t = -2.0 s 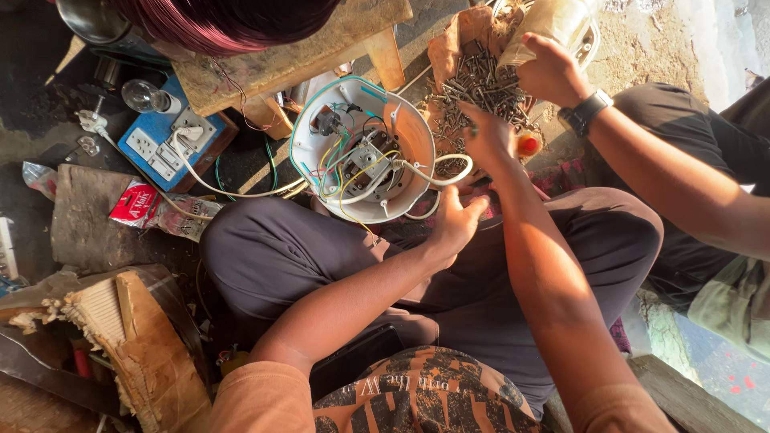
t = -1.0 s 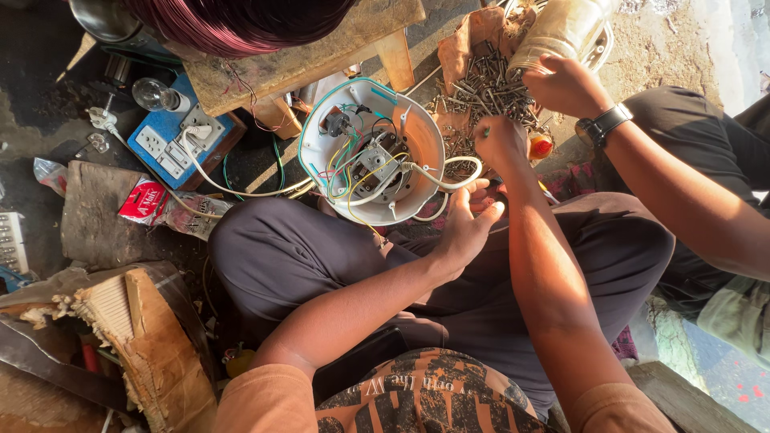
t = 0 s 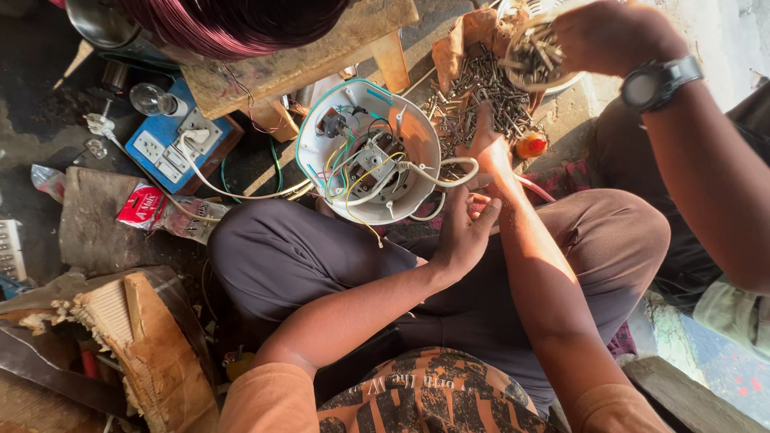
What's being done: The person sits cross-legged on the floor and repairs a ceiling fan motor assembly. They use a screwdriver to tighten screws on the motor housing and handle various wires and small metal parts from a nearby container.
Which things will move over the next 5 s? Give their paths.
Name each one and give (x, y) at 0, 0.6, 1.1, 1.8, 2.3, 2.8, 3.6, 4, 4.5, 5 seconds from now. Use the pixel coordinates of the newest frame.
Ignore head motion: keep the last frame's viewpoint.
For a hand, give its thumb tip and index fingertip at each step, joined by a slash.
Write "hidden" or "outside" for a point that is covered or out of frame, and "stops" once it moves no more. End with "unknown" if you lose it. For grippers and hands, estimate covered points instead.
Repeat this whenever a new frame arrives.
green-handled screwdriver: hidden hidden hidden (495, 131) (507, 136) (499, 142) (511, 134) (511, 128) (506, 129) (501, 146)
left hand: (499, 204)/(491, 181) (492, 205)/(494, 193) (387, 141)/(388, 138) (371, 95)/(368, 83) (358, 94)/(356, 82) (359, 95)/(354, 83) (362, 95)/(359, 83) stops
right hand: (454, 144)/(487, 92) (470, 145)/(478, 114) (459, 161)/(454, 130) (489, 119)/(494, 106) (502, 120)/(505, 108) (488, 138)/(489, 135) (503, 128)/(507, 116) (501, 123)/(505, 112) (493, 123)/(500, 116) (493, 124)/(494, 121)

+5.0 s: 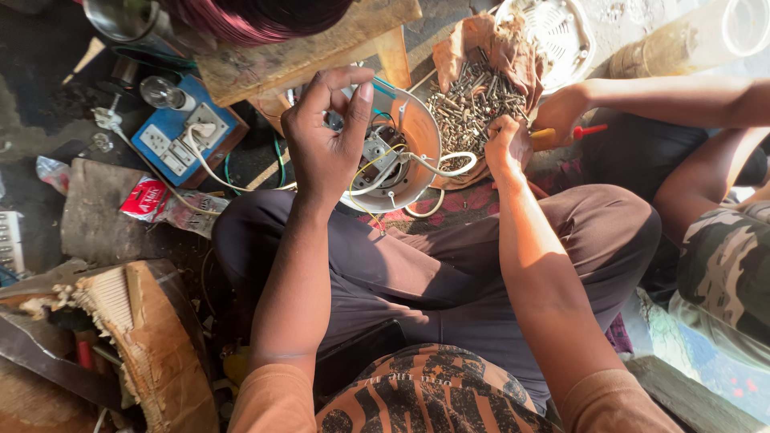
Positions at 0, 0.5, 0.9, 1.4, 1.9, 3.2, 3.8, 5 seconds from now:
green-handled screwdriver: (497, 144) (489, 167) (449, 193) (443, 193) (443, 188) (452, 187) stops
left hand: (368, 88)/(365, 75) (380, 191)/(380, 176) (395, 189)/(403, 168) (388, 193)/(395, 177) (374, 180)/(382, 184) (380, 184)/(371, 189) (378, 181)/(373, 191) (382, 181)/(378, 188)
right hand: (489, 124)/(491, 121) (462, 142)/(462, 138) (412, 184)/(416, 176) (411, 187)/(412, 173) (414, 184)/(414, 176) (420, 184)/(420, 175) stops

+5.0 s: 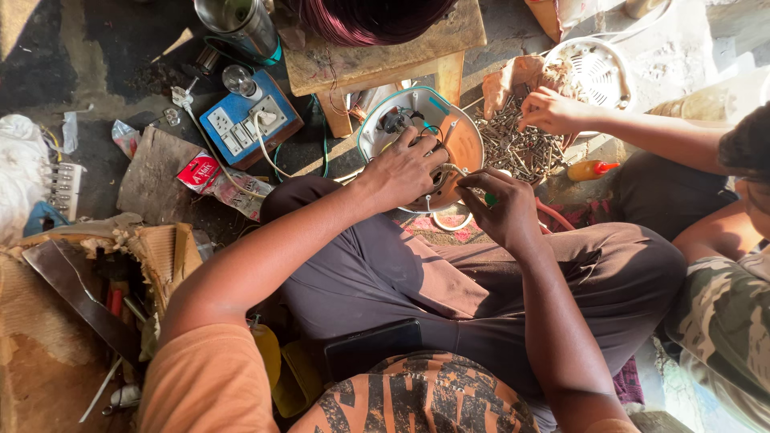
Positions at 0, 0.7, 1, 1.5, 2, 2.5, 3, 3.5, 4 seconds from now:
green-handled screwdriver: (490, 198) (457, 181) (433, 170) (430, 172) (431, 172) (431, 173) (434, 166) (430, 167) (427, 176)
left hand: (421, 184)/(414, 190) (435, 200)/(439, 172) (433, 187)/(439, 168) (434, 185)/(442, 170) (434, 186)/(443, 172) (434, 187)/(443, 172) (430, 183)/(438, 168) (429, 184)/(439, 169) (437, 189)/(429, 170)
right hand: (462, 191)/(462, 183) (453, 156)/(450, 165) (447, 141)/(435, 149) (437, 149)/(433, 149) (438, 148)/(434, 148) (440, 148)/(434, 148) (426, 166)/(422, 143) (421, 167)/(420, 134) (418, 180)/(418, 143)

